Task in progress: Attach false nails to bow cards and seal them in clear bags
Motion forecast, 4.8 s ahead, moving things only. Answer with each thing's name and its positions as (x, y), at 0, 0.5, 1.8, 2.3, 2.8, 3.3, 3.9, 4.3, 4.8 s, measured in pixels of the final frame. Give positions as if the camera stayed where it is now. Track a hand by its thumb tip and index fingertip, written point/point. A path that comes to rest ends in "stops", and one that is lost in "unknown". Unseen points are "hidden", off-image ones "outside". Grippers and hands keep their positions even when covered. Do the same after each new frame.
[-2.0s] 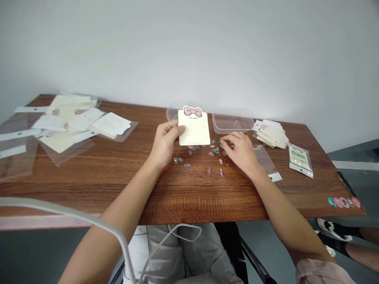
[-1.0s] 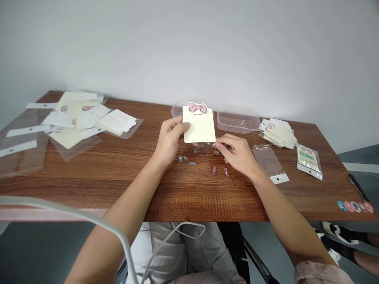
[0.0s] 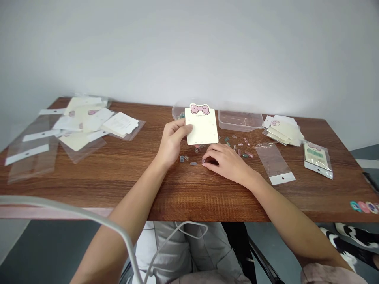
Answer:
cream card with pink bow: (201, 126) (205, 124) (219, 141) (219, 142) (218, 142) (216, 141) (207, 132) stops
pink false nail: (203, 161) (201, 166) (215, 141) (215, 141) (214, 141) hidden hidden hidden hidden
left hand: (193, 127)/(197, 134) (199, 129)/(198, 138) (218, 143)/(218, 152) (219, 144)/(218, 152) (218, 143)/(218, 152) (217, 139)/(215, 144) (205, 130)/(207, 130) (205, 126)/(207, 130) (205, 127)/(205, 125)
right hand: (204, 163)/(204, 162) (203, 167)/(201, 168) (219, 144)/(214, 141) (219, 144)/(214, 140) (218, 144)/(215, 140) (219, 144)/(216, 135) (248, 139)/(243, 142) (246, 146)/(242, 148) (242, 144)/(243, 145)

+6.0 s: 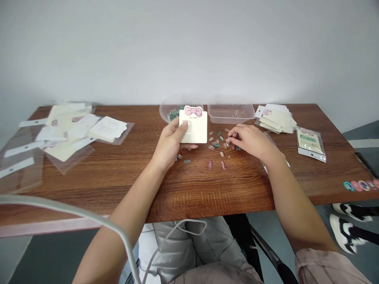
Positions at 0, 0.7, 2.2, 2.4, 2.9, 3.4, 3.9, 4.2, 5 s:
cream card with pink bow: (193, 126) (196, 130) (212, 142) (211, 142) (212, 142) (211, 143) (203, 142) stops
pink false nail: hidden (187, 126) (206, 138) (206, 139) (207, 139) (206, 140) hidden hidden (196, 141)
shiny pink false nail: (228, 140) (229, 125) (210, 139) (210, 139) (211, 140) (210, 140) hidden hidden (200, 141)
left hand: (191, 121)/(193, 118) (193, 130)/(195, 122) (212, 144)/(215, 134) (212, 144)/(215, 134) (213, 149)/(214, 136) (212, 145)/(212, 136) (205, 135)/(202, 131) (208, 140)/(202, 131) (203, 135)/(203, 131)
right hand: (232, 139)/(229, 140) (230, 129)/(229, 127) (212, 141)/(209, 138) (212, 141)/(209, 139) (212, 141)/(210, 140) (211, 143)/(209, 137) (249, 116)/(243, 119) (247, 124)/(245, 127) (242, 131)/(237, 132)

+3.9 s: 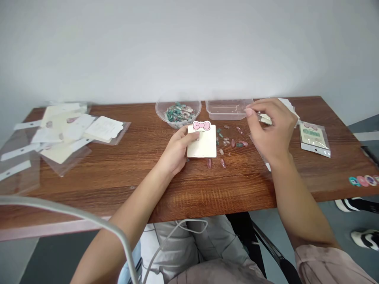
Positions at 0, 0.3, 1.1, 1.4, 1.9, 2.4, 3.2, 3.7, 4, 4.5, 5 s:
pink patterned false nail: (239, 129) (239, 129) (239, 129) (238, 129) (236, 128) (229, 127) (205, 141) stops
left hand: (203, 133)/(200, 128) (207, 137)/(200, 128) (201, 132)/(201, 128) (201, 131)/(202, 128) (202, 132)/(202, 129) (203, 138)/(200, 129) (209, 146)/(203, 130) stops
right hand: (249, 111)/(243, 115) (247, 119)/(246, 123) (242, 127)/(237, 129) (243, 126)/(244, 130) (237, 127)/(241, 132) (231, 127)/(230, 129) (209, 142)/(210, 144) stops

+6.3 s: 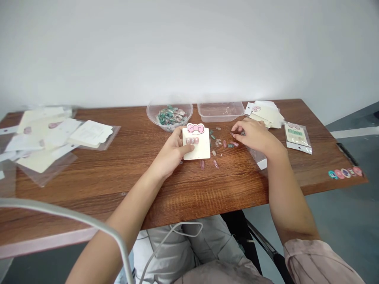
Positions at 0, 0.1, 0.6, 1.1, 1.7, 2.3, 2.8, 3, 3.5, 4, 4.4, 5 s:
dark pink false nail: (233, 135) (233, 135) (233, 135) (229, 135) (229, 134) (225, 128) (205, 142) (203, 142) stops
right hand: (238, 134)/(234, 134) (237, 134)/(235, 135) (236, 133)/(232, 132) (231, 135)/(232, 138) (231, 135)/(229, 136) (227, 130)/(225, 133) (207, 142)/(205, 144) (206, 141)/(205, 144) (204, 142)/(202, 144) (204, 142)/(201, 143) stops

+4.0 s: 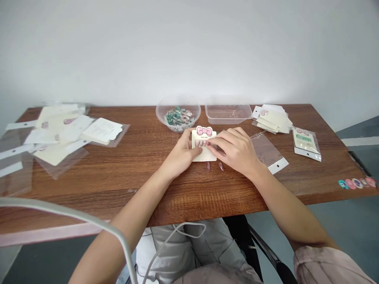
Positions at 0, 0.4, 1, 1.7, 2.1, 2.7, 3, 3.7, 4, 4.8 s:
cream card with pink bow: (204, 145) (204, 145) (204, 145) (204, 144) (204, 144) (204, 144) (189, 131) (175, 124) stops
pink false nail: (197, 144) (197, 143) (197, 143) (196, 143) (197, 143) (196, 143) (179, 131) (164, 124) stops
shiny pink false nail: (201, 144) (201, 143) (201, 143) (201, 143) (201, 143) (200, 143) (184, 130) (169, 123) stops
pink patterned false nail: (205, 144) (205, 143) (204, 143) (205, 143) (205, 143) (205, 143) (188, 130) (173, 122) stops
dark pink false nail: (208, 144) (208, 143) (209, 143) (209, 143) (209, 143) (209, 143) (192, 128) (177, 121) stops
left hand: (206, 150)/(203, 132) (206, 149)/(203, 132) (206, 150)/(203, 132) (208, 149)/(203, 132) (207, 150)/(203, 134) (206, 149)/(202, 132) (191, 136)/(184, 120) (175, 129)/(167, 113) (176, 130)/(167, 115) (177, 131)/(169, 115)
right hand: (211, 143)/(208, 144) (210, 144)/(208, 144) (209, 144)/(207, 143) (210, 144)/(210, 145) (209, 145)/(210, 145) (211, 143)/(211, 143) (233, 130)/(230, 133) (215, 144)/(212, 143) (215, 142)/(210, 143) (232, 147)/(230, 146)

